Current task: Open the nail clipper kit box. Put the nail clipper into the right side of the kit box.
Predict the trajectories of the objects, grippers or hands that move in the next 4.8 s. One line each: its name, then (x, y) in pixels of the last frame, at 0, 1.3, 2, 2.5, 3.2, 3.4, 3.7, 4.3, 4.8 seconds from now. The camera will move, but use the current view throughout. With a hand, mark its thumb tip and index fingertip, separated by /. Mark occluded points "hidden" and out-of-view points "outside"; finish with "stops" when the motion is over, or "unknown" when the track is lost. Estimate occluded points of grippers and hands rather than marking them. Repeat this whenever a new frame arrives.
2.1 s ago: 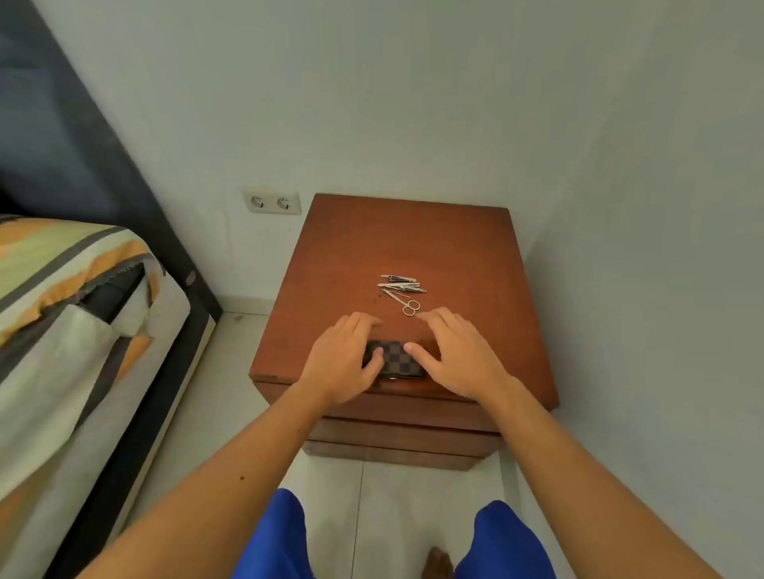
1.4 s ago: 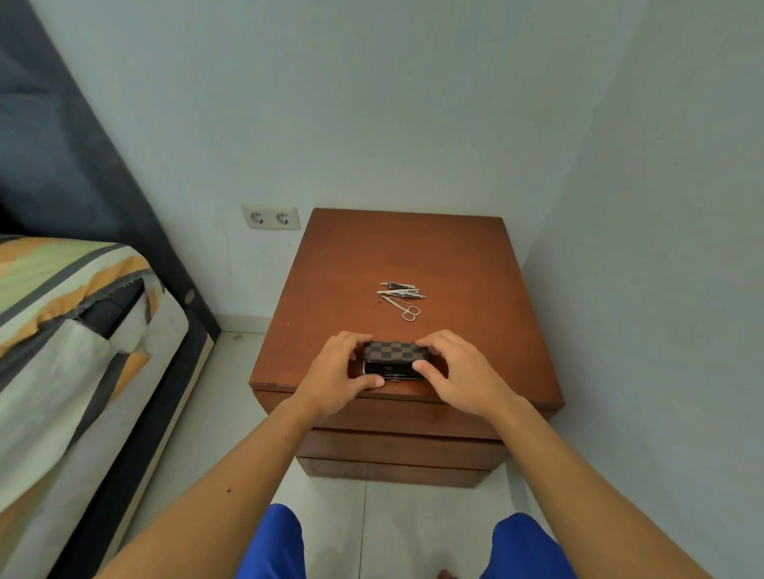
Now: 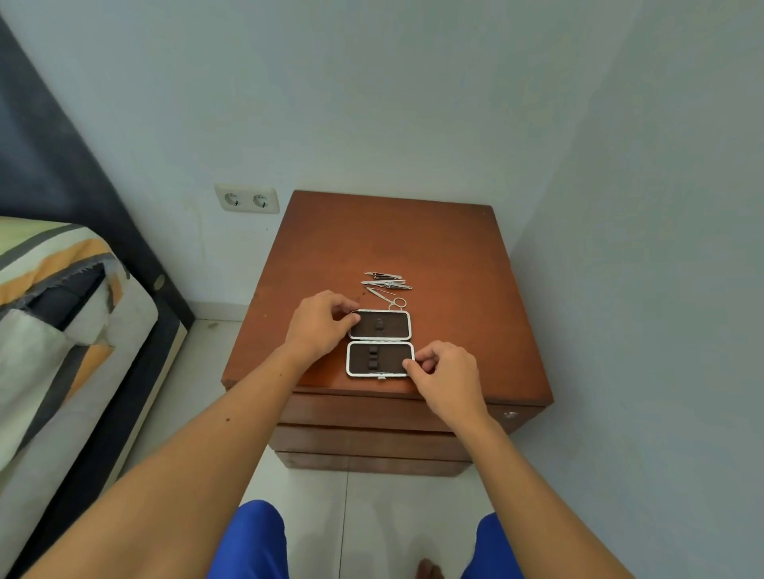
silver nail clipper: (395, 285) (395, 285) (399, 283) (397, 312) (395, 359) stops
left hand: (357, 316)/(357, 308) (344, 340)/(332, 355) (352, 334)/(353, 325) stops
right hand: (406, 360)/(414, 361) (409, 320)/(412, 319) (393, 284)/(393, 283) (408, 295)/(407, 285) (392, 355)/(394, 341) (393, 371)/(394, 345) (402, 336)/(400, 318) (376, 275)/(377, 273) (383, 268)/(385, 265)

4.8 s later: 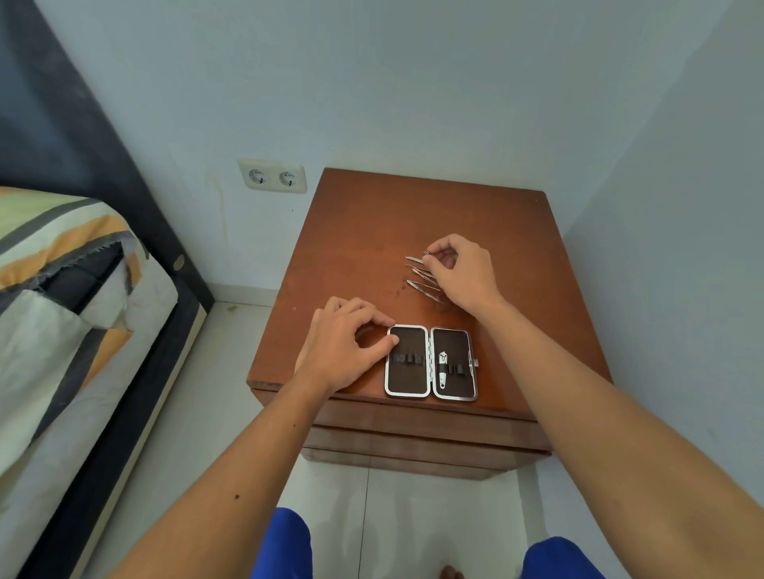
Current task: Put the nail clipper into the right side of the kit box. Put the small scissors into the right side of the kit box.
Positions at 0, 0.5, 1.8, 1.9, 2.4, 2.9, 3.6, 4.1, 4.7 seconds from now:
slim slanted nail clipper: (436, 255) (462, 325) (464, 377) stops
small silver scissors: (425, 293) (425, 293) (425, 293) (425, 293) (448, 303) (461, 321) (456, 339) (453, 358) (455, 362)
right hand: (427, 259)/(430, 255) (467, 316)/(458, 307) (441, 302)/(452, 293) (434, 301)/(450, 288) (456, 308)/(460, 300) (462, 311)/(463, 301) (449, 324)/(449, 314) (446, 343)/(443, 331) (447, 383)/(447, 333)

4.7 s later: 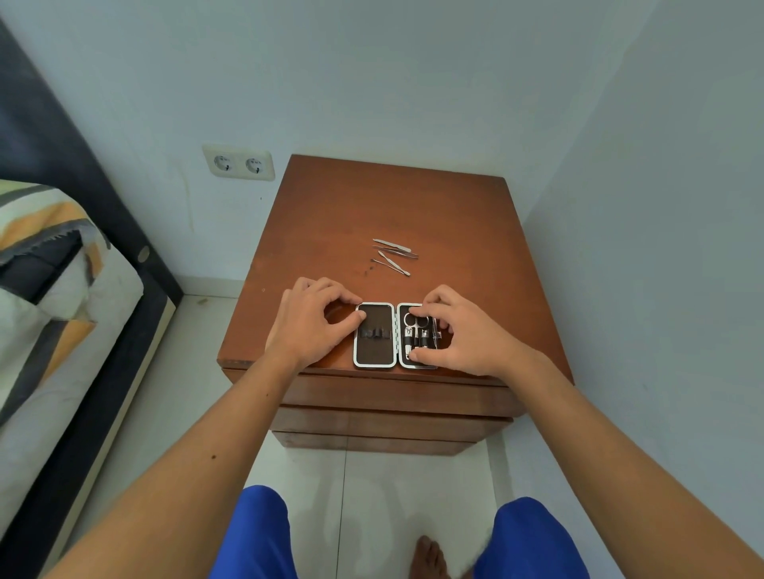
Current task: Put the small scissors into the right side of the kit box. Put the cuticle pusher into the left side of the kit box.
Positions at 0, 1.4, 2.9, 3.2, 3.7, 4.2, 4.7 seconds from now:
double-ended metal cuticle pusher: (394, 263) (419, 266) (405, 267) (388, 292) (372, 305) (365, 309) (364, 326)
right hand: (412, 354)/(411, 309) (429, 281)/(421, 264) (396, 281)/(409, 241) (383, 297)/(391, 272) (368, 303)/(378, 285) (360, 316)/(364, 285) (360, 341)/(362, 297)

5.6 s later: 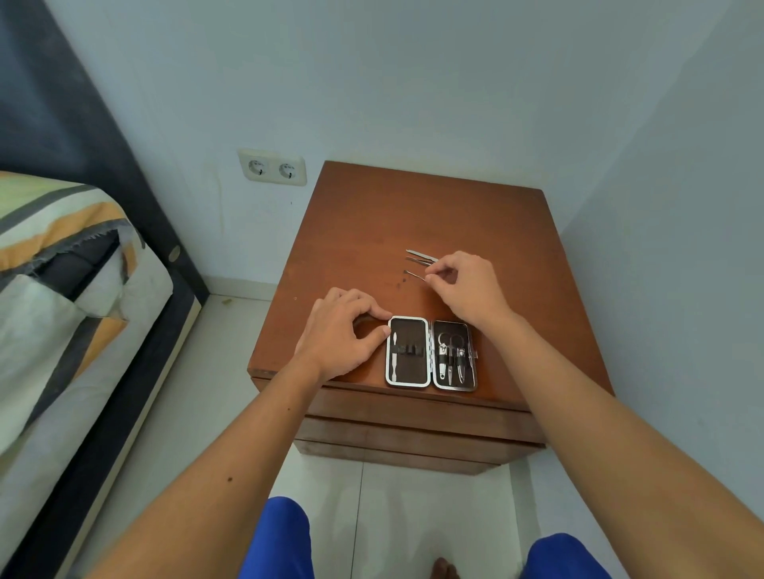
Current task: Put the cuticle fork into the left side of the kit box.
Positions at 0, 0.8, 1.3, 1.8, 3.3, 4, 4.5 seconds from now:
thin metal pick: (419, 277) (417, 329) (406, 311) (401, 309) (394, 303) (420, 297) (405, 326)
right hand: (426, 277)/(424, 278) (424, 316)/(425, 325) (402, 305)/(418, 280) (398, 305)/(409, 278) (386, 298)/(402, 309) (415, 297)/(416, 274) (403, 319)/(414, 306)

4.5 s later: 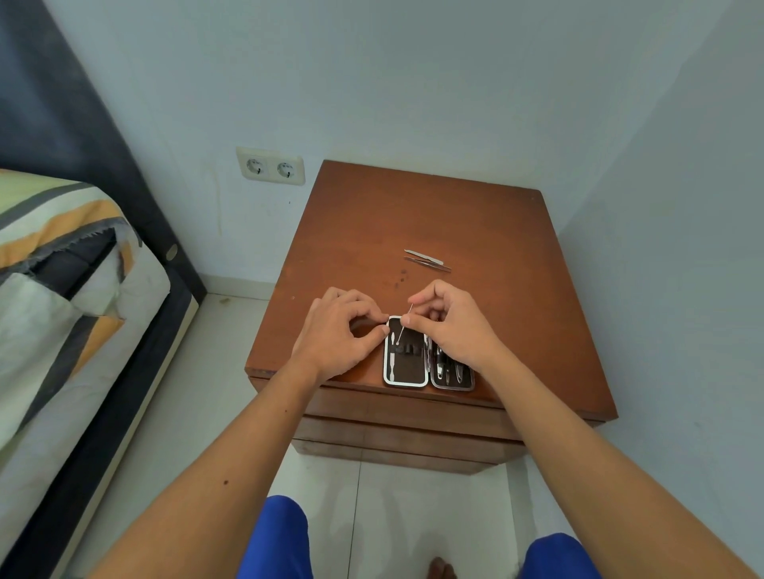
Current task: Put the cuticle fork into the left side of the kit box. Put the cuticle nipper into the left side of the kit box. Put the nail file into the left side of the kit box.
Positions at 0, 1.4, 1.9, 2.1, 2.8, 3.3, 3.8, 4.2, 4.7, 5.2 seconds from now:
thin metal pick: (403, 326) (402, 352) stops
slender pointed metal nail file: (427, 265) (427, 265) (427, 265) (423, 261) (412, 308) (407, 319) (406, 352) stops
flat metal tweezers: (425, 257) (425, 257) (425, 257) (425, 257) (425, 257) (425, 257) (425, 257) (425, 257) (422, 256) (430, 272)
right hand: (401, 319)/(413, 307) (396, 371)/(398, 328) (427, 261)/(426, 260) (423, 263)/(422, 259) (412, 308)/(409, 282) (406, 316)/(408, 293) (408, 364)/(408, 328) (405, 368)/(405, 328) (430, 260)/(426, 261) (436, 276)/(435, 271)

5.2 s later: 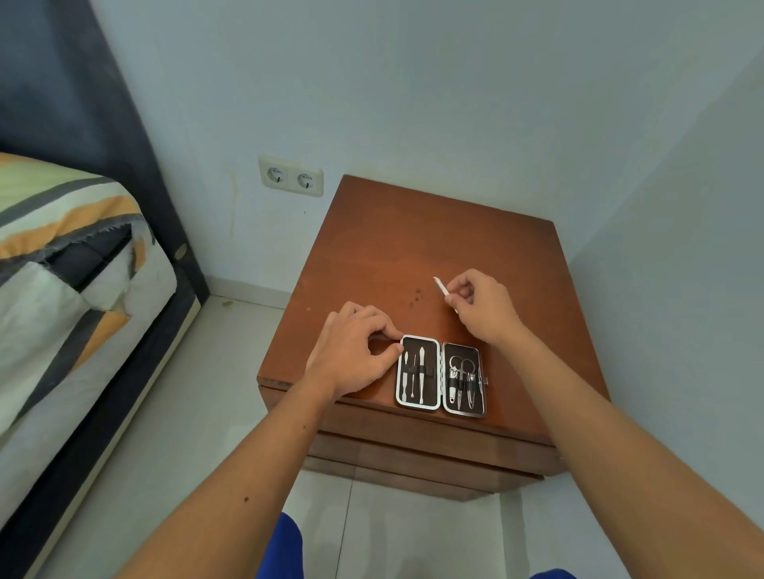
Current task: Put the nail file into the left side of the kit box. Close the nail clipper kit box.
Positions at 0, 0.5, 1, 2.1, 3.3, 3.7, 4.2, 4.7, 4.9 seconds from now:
flat metal tweezers: (446, 294) (443, 334) (435, 355) (440, 376) stops
left hand: (402, 342)/(397, 338) (402, 342)/(398, 340) (401, 341)/(397, 339) (401, 342)/(398, 340) (439, 327)/(450, 329) (444, 329)/(447, 334) (439, 327)/(447, 331) (380, 348)/(394, 345) (391, 342)/(406, 336)
right hand: (450, 297)/(450, 292) (437, 333)/(443, 309) (429, 360)/(432, 329) (470, 411)/(486, 338) (415, 432)/(478, 389) (418, 435)/(472, 389) (421, 435)/(470, 394) (471, 374)/(467, 363) (470, 368)/(462, 361)

